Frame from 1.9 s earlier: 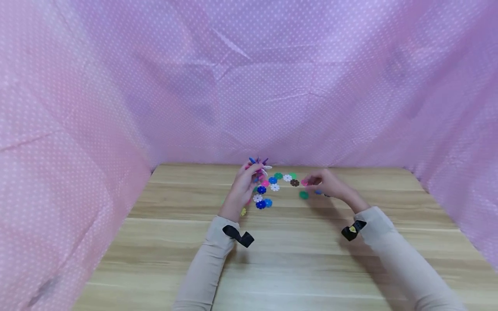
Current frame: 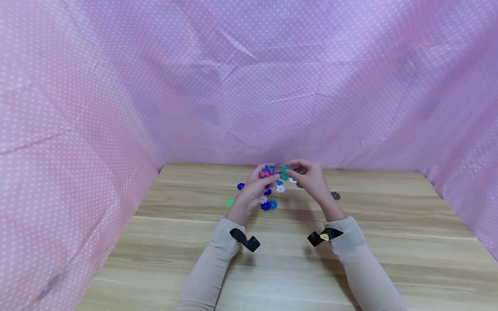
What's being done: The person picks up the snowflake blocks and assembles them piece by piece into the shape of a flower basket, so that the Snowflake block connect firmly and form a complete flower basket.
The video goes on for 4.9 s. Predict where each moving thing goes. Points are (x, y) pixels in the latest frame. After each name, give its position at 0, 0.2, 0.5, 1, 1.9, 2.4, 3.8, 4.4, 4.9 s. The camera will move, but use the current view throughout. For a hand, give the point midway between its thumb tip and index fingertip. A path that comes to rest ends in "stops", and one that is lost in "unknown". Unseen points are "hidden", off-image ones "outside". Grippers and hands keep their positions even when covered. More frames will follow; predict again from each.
green snowflake block: (285, 171) (285, 170) (282, 171) (278, 171) (279, 173) (281, 175) (284, 181) stops
brown snowflake block: (336, 196) (336, 196) (336, 196) (336, 196) (336, 196) (335, 194) (285, 168) stops
right hand: (285, 169) (285, 169) (282, 169) (280, 172) (334, 189) (333, 196) (287, 167) stops

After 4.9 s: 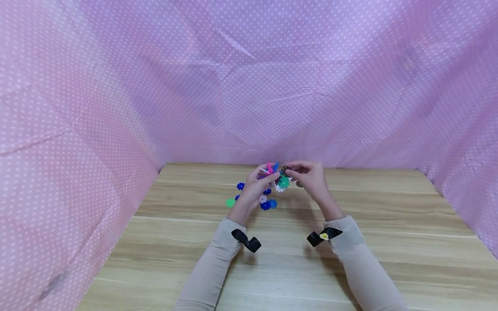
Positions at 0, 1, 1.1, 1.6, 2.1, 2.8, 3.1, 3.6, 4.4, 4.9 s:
green snowflake block: (284, 182) (276, 181) (277, 182) (278, 184) (276, 183) (274, 185) (274, 188) stops
brown snowflake block: (284, 171) (279, 171) (280, 171) (283, 174) (282, 175) (282, 177) (283, 181) stops
light blue snowflake block: (325, 192) (325, 192) (325, 192) (325, 193) (325, 193) (303, 175) (290, 168) (286, 171) stops
right hand: (285, 169) (307, 174) (314, 178) (328, 193) (325, 195) (304, 175) (291, 166) (286, 168) stops

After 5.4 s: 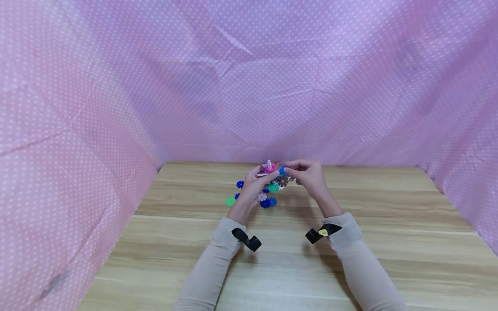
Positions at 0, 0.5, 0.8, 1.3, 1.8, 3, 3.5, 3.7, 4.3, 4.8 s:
green snowflake block: (273, 187) (264, 182) (260, 182) (261, 183) (261, 183) (264, 186) (264, 186) (265, 186) (258, 179) (252, 172)
brown snowflake block: (282, 181) (271, 179) (269, 179) (269, 181) (270, 182) (273, 184) (272, 185) (273, 186) (273, 189) hidden
light blue snowflake block: (283, 171) (279, 172) (277, 173) (278, 176) (278, 175) (281, 178) (280, 178) (281, 179) (282, 183) (272, 180)
pink snowflake block: (311, 182) (311, 182) (311, 182) (311, 182) (311, 182) (288, 164) (285, 168) (284, 169) (283, 172) (278, 171)
left hand: (275, 170) (269, 166) (267, 165) (270, 167) (269, 168) (272, 168) (272, 167) (273, 168) (275, 171) (264, 164)
right hand: (283, 168) (282, 170) (299, 166) (314, 181) (310, 185) (285, 163) (282, 166) (282, 167) (281, 170) (277, 170)

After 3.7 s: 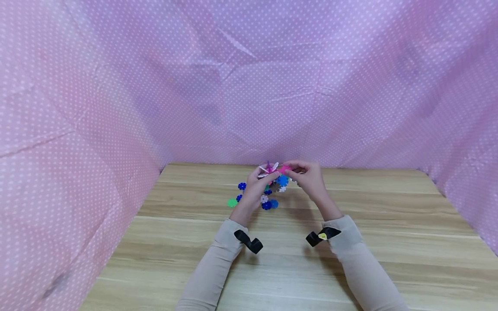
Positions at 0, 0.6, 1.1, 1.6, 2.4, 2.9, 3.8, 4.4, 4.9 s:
multicolored snowflake block assembly: (269, 173) (271, 175) (265, 171) (264, 170) (264, 173) (268, 176) (270, 186) (266, 185) (270, 182)
green snowflake block: (266, 187) (259, 180) (254, 173) (252, 171) (252, 171) (256, 173) (259, 181) (254, 182) (259, 180)
light blue snowflake block: (282, 181) (283, 184) (274, 181) (267, 182) (265, 185) (267, 190) (267, 198) (264, 198) (270, 194)
pink snowflake block: (286, 170) (285, 173) (279, 172) (276, 177) (275, 181) (278, 186) (277, 196) (274, 194) (279, 191)
brown snowflake block: (301, 184) (301, 184) (301, 184) (301, 184) (301, 184) (301, 184) (289, 180) (279, 185) (282, 182)
left hand: (275, 169) (277, 172) (266, 165) (267, 166) (268, 172) (272, 175) (274, 184) (269, 182) (274, 182)
right hand: (284, 169) (283, 171) (279, 171) (276, 175) (307, 181) (300, 187) (290, 178) (281, 183) (285, 180)

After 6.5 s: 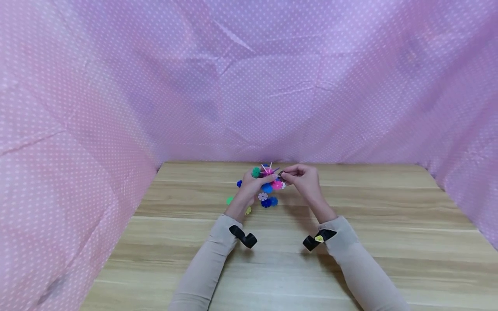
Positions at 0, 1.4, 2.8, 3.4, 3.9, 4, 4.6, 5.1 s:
multicolored snowflake block assembly: (268, 176) (259, 171) (263, 174) (265, 176) (266, 176) (265, 176) (266, 175) (258, 171)
green snowflake block: (256, 172) (248, 165) (250, 166) (253, 170) (254, 170) (254, 171) (255, 168) (252, 159)
light blue snowflake block: (267, 187) (257, 182) (257, 185) (260, 188) (260, 189) (260, 188) (261, 187) hidden
pink snowflake block: (277, 185) (267, 180) (266, 184) (269, 187) (270, 188) (268, 187) (269, 186) (257, 181)
brown snowflake block: (281, 176) (273, 170) (275, 177) (276, 180) (277, 181) (277, 182) (278, 181) (265, 180)
white snowflake block: (282, 185) (280, 186) (279, 166) (278, 169) (277, 170) (277, 171) (277, 173) (271, 172)
left hand: (271, 173) (261, 168) (265, 171) (266, 171) (269, 171) (269, 170) (267, 170) (258, 164)
right hand: (282, 174) (279, 188) (281, 163) (279, 166) (278, 168) (278, 168) (278, 169) (272, 171)

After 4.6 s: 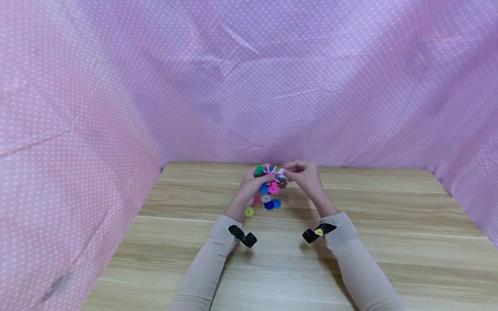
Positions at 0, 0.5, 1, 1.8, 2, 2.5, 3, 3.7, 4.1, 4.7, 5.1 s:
multicolored snowflake block assembly: (270, 177) (262, 172) (257, 172) (258, 175) (258, 175) (261, 177) stops
green snowflake block: (259, 170) (256, 160) (257, 159) (258, 161) (258, 161) (263, 163) (266, 164) stops
pink snowflake block: (273, 188) (261, 183) hidden hidden hidden hidden hidden hidden hidden hidden hidden
brown snowflake block: (282, 183) (269, 182) (261, 182) (259, 185) (259, 185) (262, 187) stops
white snowflake block: (281, 175) (276, 174) (269, 179) (268, 183) (269, 184) (272, 185) stops
light blue snowflake block: (277, 203) (277, 203) (277, 203) (277, 203) (277, 205) (285, 199) (283, 174) (280, 177) stops
left hand: (271, 172) (262, 166) (260, 166) (261, 172) (262, 173) (266, 175) (267, 175) stops
right hand: (282, 171) (276, 173) (274, 182) (274, 208) (275, 209) (285, 198) (283, 172) (281, 174) stops

